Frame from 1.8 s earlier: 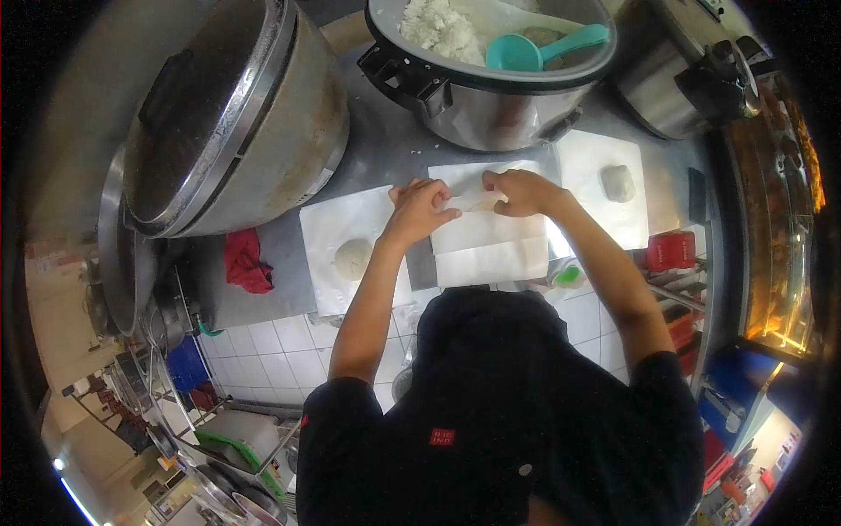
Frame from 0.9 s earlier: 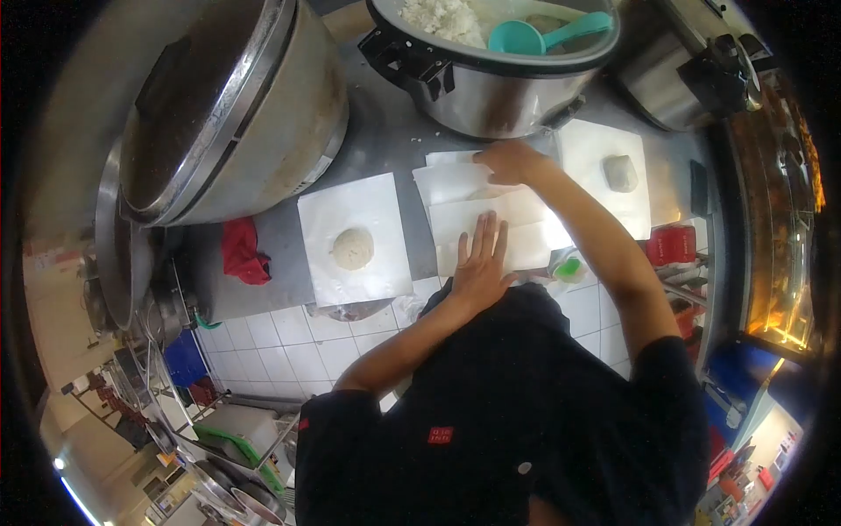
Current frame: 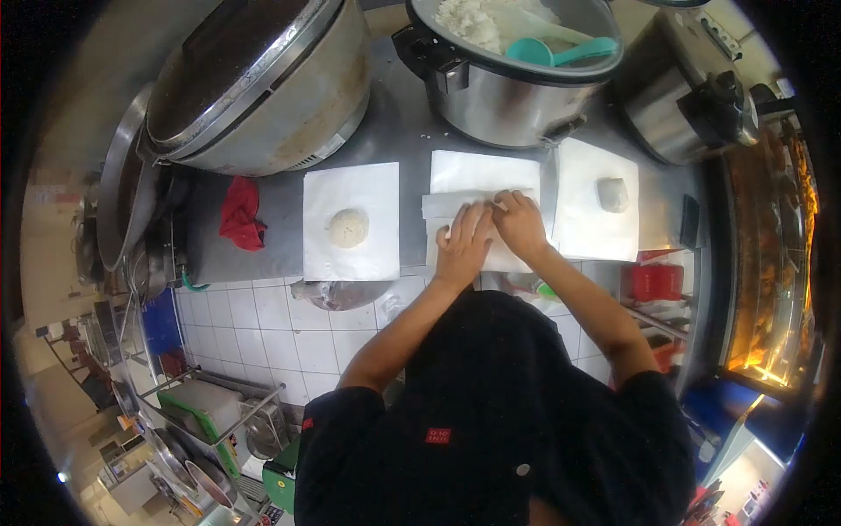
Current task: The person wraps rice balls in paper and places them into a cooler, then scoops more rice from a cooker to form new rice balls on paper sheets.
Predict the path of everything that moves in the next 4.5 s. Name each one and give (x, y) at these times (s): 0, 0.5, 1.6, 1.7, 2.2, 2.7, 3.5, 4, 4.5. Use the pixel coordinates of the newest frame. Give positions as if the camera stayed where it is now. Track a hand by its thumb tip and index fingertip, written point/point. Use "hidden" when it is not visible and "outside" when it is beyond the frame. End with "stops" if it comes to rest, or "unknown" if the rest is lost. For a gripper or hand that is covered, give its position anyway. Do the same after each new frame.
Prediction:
rice ball in white paper: (481, 206) (485, 209) (483, 209) (482, 209) (475, 199) (467, 214) (458, 239) (483, 202) (466, 202)
left hand: (490, 243)/(488, 213) (450, 223)/(462, 212) (457, 217)/(460, 206) (459, 224)/(462, 203) (462, 190)/(445, 179) (456, 189)/(455, 189) (446, 233)/(437, 226) (328, 281)/(304, 259) (339, 284)/(313, 248)
right hand: (497, 218)/(492, 207) (513, 219)/(513, 213) (508, 219)/(508, 207) (505, 225)/(505, 202) (497, 232)/(497, 191) (491, 237)/(476, 205) (452, 249)/(455, 235) (474, 201)/(502, 186) (348, 282)/(350, 261)

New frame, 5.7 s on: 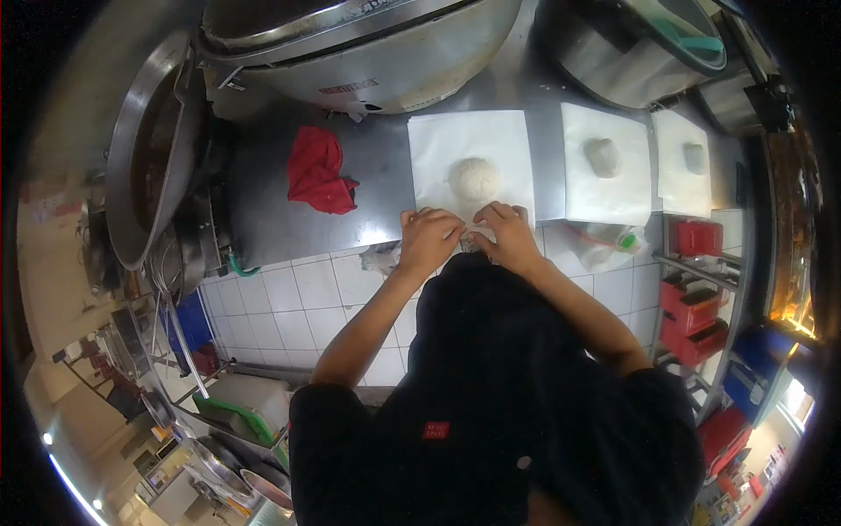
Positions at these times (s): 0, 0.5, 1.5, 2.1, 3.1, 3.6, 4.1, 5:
left hand: (460, 231)/(461, 231) (437, 211)/(434, 202) (444, 187)/(434, 176) (436, 193)/(440, 188) (418, 173)/(420, 183) (425, 163)/(424, 173) (429, 156)/(416, 136) (452, 184)/(440, 162)
right hand: (478, 234)/(481, 225) (525, 209)/(526, 203) (528, 190)/(533, 185) (504, 204)/(513, 187) (528, 170)/(530, 173) (534, 163)/(535, 167) (538, 149)/(547, 151) (483, 140)/(477, 131)

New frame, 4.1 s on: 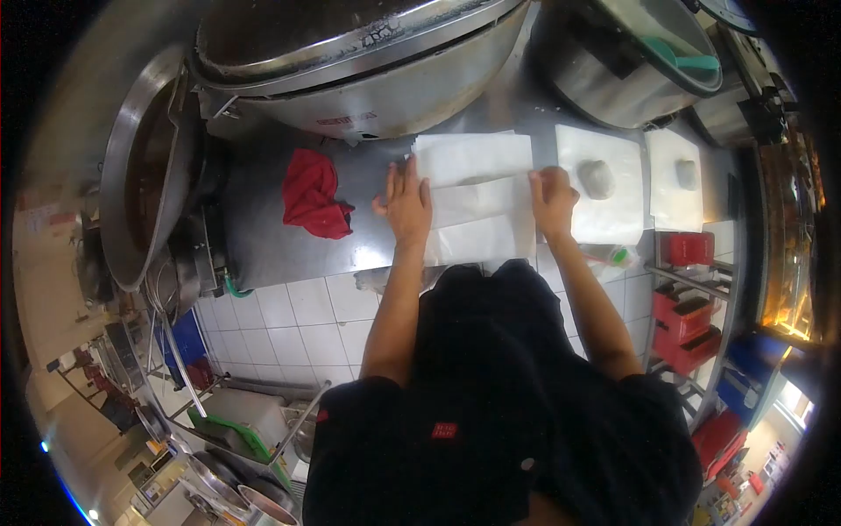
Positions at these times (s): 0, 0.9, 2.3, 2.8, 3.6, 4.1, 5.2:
rice ball: hidden hidden (482, 191) (480, 173) (490, 200) (476, 214) (624, 263)
white wrapping paper sheet: (478, 196) (468, 193) (481, 191) (470, 169) (480, 194) (462, 206) (611, 255)
left hand: (424, 181)/(412, 162) (448, 212)/(436, 190) (451, 203)/(457, 194) (469, 181)/(466, 175) (461, 199)/(457, 187) (422, 180)/(459, 176) (600, 219)/(598, 219)
right hand: (533, 174)/(541, 176) (479, 165)/(472, 157) (509, 201)/(509, 194) (465, 183)/(471, 173) (497, 224)/(498, 196) (479, 239)/(458, 212) (616, 267)/(609, 242)

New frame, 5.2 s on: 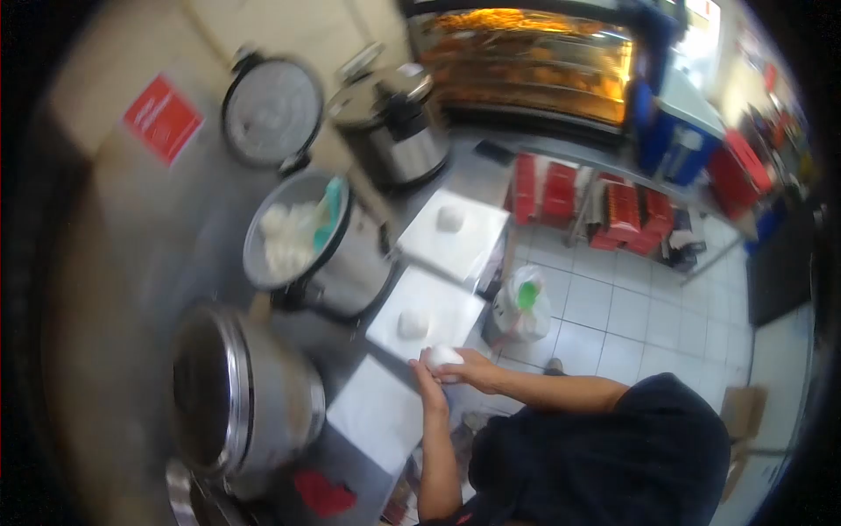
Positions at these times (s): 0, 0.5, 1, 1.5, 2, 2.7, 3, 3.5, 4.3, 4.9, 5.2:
rice ball in white paper: (413, 325) (479, 273) (546, 217) (606, 148) (653, 198) (700, 71) (698, 81) (680, 83) hidden hidden hidden
rice ball: (444, 359) (651, 300) (724, 145) (654, 103) (637, 114) (653, 98) (653, 98) (653, 98) hidden hidden hidden
white wrapping paper sheet: (444, 359) (651, 300) (724, 145) (654, 103) (637, 114) (653, 98) (653, 98) (653, 98) hidden hidden hidden
left hand: (408, 362)/(425, 350) (424, 329)/(401, 312) (534, 213)/(540, 208) (600, 142)/(597, 142) (649, 192)/(639, 192) (689, 72)/(690, 76) (684, 72)/(693, 80) (689, 66)/(685, 73) (633, 168)/(626, 172) (634, 164)/(626, 166) (539, 177)/(521, 178)
right hand: (440, 370)/(433, 358) (654, 297)/(642, 296) (728, 142)/(720, 143) (651, 103)/(652, 107) (636, 109)/(638, 116) (705, 73)/(699, 58) (702, 93)/(698, 82) (679, 82)/(674, 85) (652, 118)/(660, 127) (657, 107)/(658, 111) (673, 73)/(678, 79)

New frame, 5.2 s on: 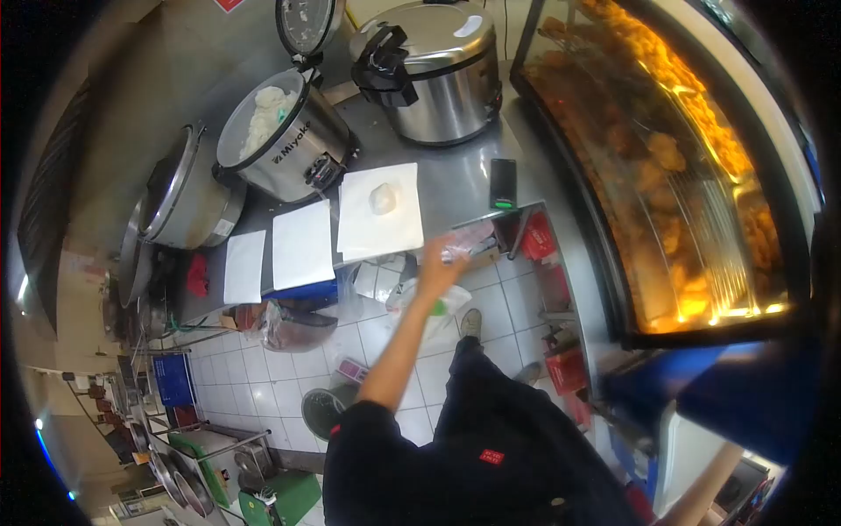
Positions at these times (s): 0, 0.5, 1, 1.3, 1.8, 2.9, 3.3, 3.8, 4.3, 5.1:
rice ball in white paper: (382, 199) (391, 200) (628, 368) (670, 458) (716, 411) (705, 394) (706, 397) (706, 397) (706, 397) hidden
left hand: (464, 257)/(450, 238) (402, 193)/(397, 191) (626, 327)/(635, 354) (621, 398)/(635, 391) (588, 312)/(590, 305) (529, 304)/(529, 302) (536, 306)/(534, 303) (527, 311)/(524, 306) (536, 332)/(538, 327) (372, 374)/(373, 377)
right hand: (755, 404)/(747, 415) (648, 483)/(649, 477) (576, 364)/(630, 374) (656, 458)/(670, 448) (713, 401)/(716, 417) (697, 393)/(692, 396) (694, 381)/(692, 383) (699, 350)/(697, 349) (707, 358)/(705, 355) (647, 492)/(631, 468)

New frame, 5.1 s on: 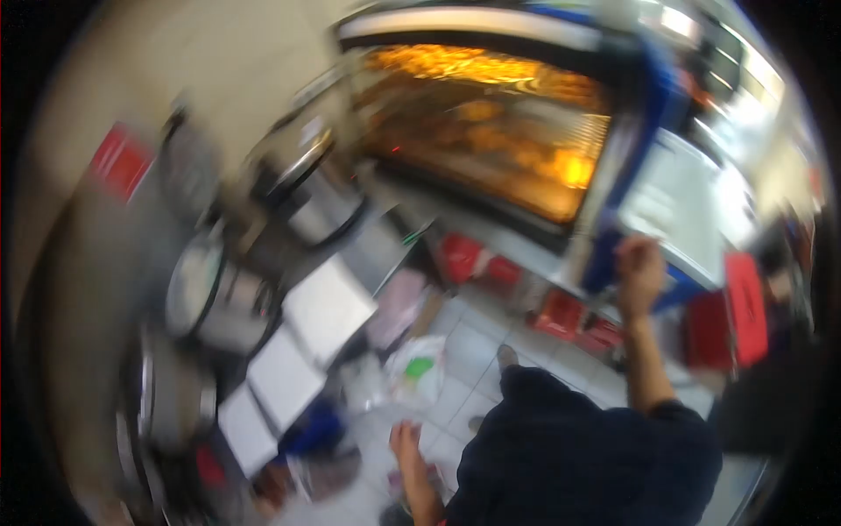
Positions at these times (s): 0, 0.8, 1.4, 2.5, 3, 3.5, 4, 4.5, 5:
teal plastic scoop: hidden (218, 284) (223, 299) (225, 289) (266, 299) (248, 283) (255, 292) (196, 282) (197, 300)
white slotted rice paddle: hidden (217, 270) (217, 270) (223, 249) (232, 257) (233, 253) (233, 251) (193, 267) (184, 283)
left hand: (406, 422)/(410, 424) (296, 380)/(278, 373) (205, 269)/(205, 256) (188, 301)/(190, 300) (221, 310)/(224, 312) (215, 303)/(214, 306) (220, 312)/(222, 312) (173, 294)/(182, 303) (174, 309)/(179, 319)
right hand: (651, 239)/(625, 249) (311, 330)/(309, 306) (221, 237)/(219, 236) (213, 275)/(217, 265) (214, 283)/(221, 284) (217, 281)/(226, 277) (217, 283)/(228, 275) (191, 276)/(193, 272) (184, 281)/(181, 274)

